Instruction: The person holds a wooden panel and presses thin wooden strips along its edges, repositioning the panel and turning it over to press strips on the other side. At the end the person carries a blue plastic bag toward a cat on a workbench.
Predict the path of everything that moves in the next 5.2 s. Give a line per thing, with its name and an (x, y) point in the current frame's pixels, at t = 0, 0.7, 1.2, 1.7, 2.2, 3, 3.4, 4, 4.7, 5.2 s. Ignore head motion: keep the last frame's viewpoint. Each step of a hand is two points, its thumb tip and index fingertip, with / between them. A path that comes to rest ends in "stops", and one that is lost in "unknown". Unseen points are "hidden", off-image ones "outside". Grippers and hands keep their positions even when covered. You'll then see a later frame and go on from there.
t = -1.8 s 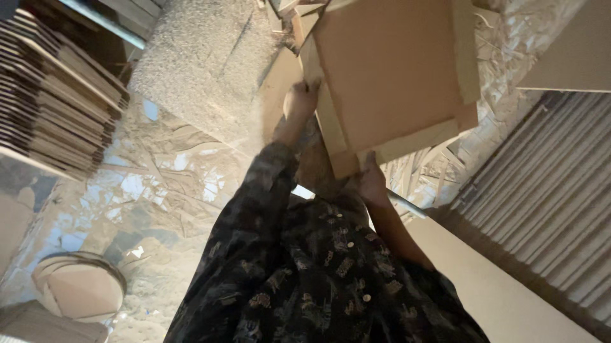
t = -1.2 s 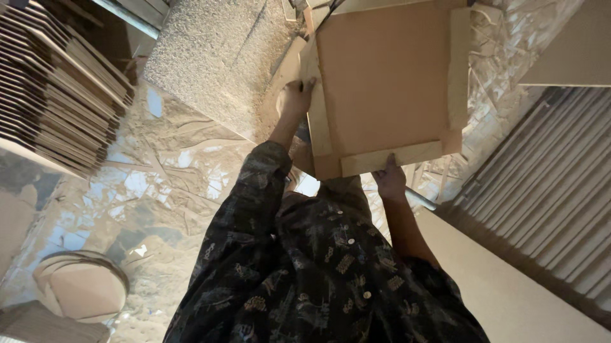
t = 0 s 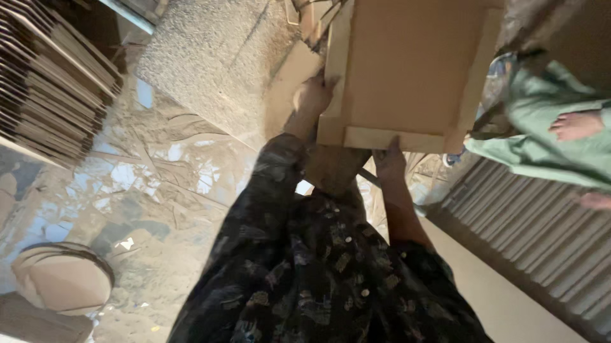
wooden panel with edge strips: (411, 59) (390, 85) (396, 82) (390, 89) (386, 89) (383, 93) (383, 89) (379, 85) (392, 75) (442, 34)
left hand: (337, 78)/(325, 89) (305, 112)/(296, 117) (304, 86)/(297, 96) (298, 104)/(290, 106) (292, 95)/(287, 99) (288, 83)/(281, 86) (291, 61)/(283, 71) (299, 125)/(295, 120) (312, 105)/(305, 121) (358, 50)/(344, 70)
right hand: (400, 129)/(382, 128) (373, 150)/(359, 150) (367, 141)/(351, 143) (357, 155)/(343, 153) (388, 166)/(368, 160) (359, 178)/(357, 170) (352, 167)/(343, 160) (353, 154)/(339, 149) (336, 163)/(335, 158) (392, 119)/(380, 109)

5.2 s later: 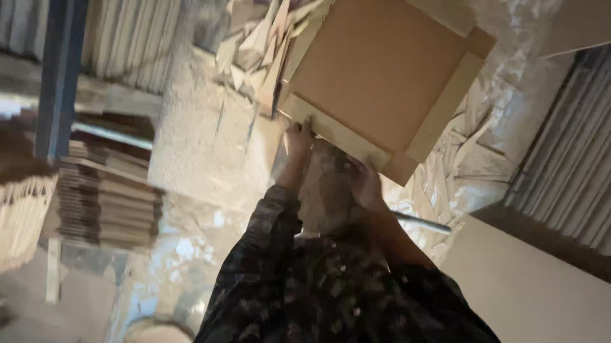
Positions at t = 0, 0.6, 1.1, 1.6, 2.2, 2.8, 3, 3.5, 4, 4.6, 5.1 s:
wooden panel with edge strips: (384, 69) (359, 125) (355, 132) (352, 130) (353, 128) (349, 128) (350, 123) (364, 109) (390, 78) (369, 121) (367, 128)
left hand: (313, 108)/(311, 125) (303, 176)/(296, 172) (298, 171)/(298, 177) (296, 168)/(297, 172) (291, 155)/(294, 166) (298, 158)/(301, 162) (307, 161)/(305, 170) (302, 144)/(299, 147) (314, 104)/(310, 110) (299, 152)/(302, 162) (297, 160)/(301, 172)
right hand: (367, 153)/(354, 147) (403, 189)/(396, 182) (402, 191)/(398, 184) (400, 192)/(396, 186) (393, 195)/(387, 188) (375, 193)/(371, 186) (380, 192)/(375, 186) (378, 190)/(371, 184) (398, 163)/(390, 157) (383, 202)/(377, 194) (403, 191)/(394, 186)

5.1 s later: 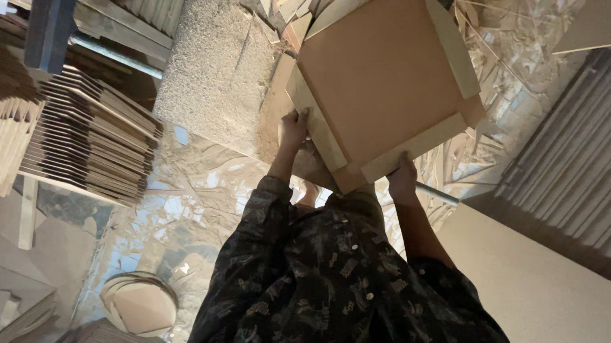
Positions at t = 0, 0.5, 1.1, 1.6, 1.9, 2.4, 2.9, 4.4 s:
wooden panel with edge strips: (380, 81) (378, 84) (379, 77) (383, 72) (386, 66) (398, 52) (383, 77) (388, 75)
left hand: (309, 105)/(310, 119) (301, 100)/(301, 118) (315, 116)/(310, 127) (316, 106)/(311, 110) (320, 95)/(314, 107) (328, 64)/(321, 78) (310, 100)/(308, 110) (295, 105)/(294, 121)
right hand: (404, 148)/(395, 144) (389, 153)/(385, 148) (386, 150)/(382, 145) (385, 146)/(381, 140) (387, 136)/(383, 132) (391, 113)/(383, 112) (399, 143)/(385, 142) (381, 146)/(370, 145)

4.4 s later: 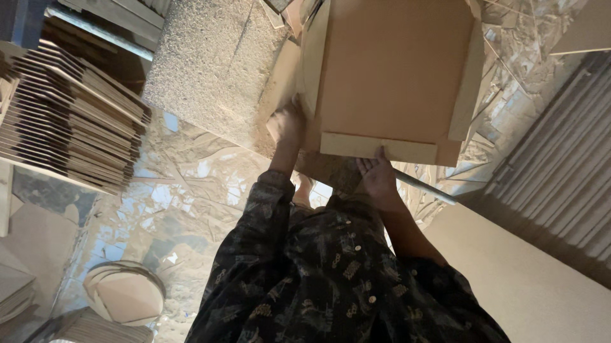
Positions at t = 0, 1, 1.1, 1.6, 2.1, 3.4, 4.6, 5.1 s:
wooden panel with edge strips: (393, 67) (385, 77) (384, 77) (381, 78) (376, 83) outside (366, 48) (366, 48)
left hand: (296, 94)/(294, 111) (288, 85)/(284, 102) (289, 81)/(285, 96) (289, 116)/(283, 128) (318, 133)/(316, 141) (360, 6)/(344, 14) (265, 153)/(272, 164) (231, 272)/(236, 270)
right hand: (383, 141)/(371, 138) (366, 149)/(352, 147) (365, 147)/(351, 145) (359, 146)/(349, 144) (351, 151)/(342, 148) (393, 42)/(376, 38) unknown

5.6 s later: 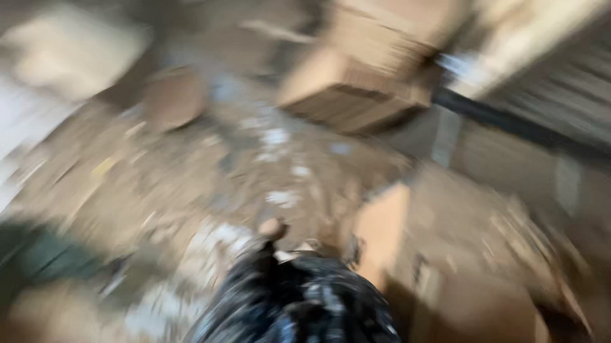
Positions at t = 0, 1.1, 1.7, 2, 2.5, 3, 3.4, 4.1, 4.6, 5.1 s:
blue plastic bag with meat scraps: hidden hidden hidden hidden outside outside outside outside (373, 297) (181, 176)
left hand: (290, 229)/(287, 226) (331, 288)/(323, 286) (349, 301)/(339, 298) (397, 339)/(391, 333) outside outside outside outside (324, 290)/(326, 282) (138, 198)/(133, 189)
right hand: outside outside outside outside outside outside outside outside (430, 310)/(434, 289) (228, 150)/(219, 143)

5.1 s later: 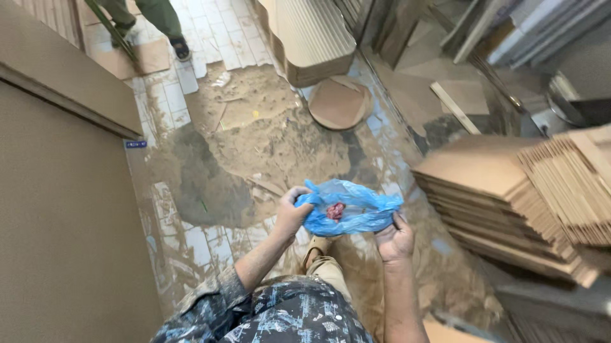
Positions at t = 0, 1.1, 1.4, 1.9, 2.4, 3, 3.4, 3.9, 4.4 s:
blue plastic bag with meat scraps: (347, 209) (296, 13) outside outside outside outside outside outside outside
left hand: (310, 205)/(311, 194) (267, 3)/outside outside outside outside outside outside outside outside
right hand: (396, 213)/(391, 201) (332, 15)/(324, 15) outside outside outside outside outside outside outside

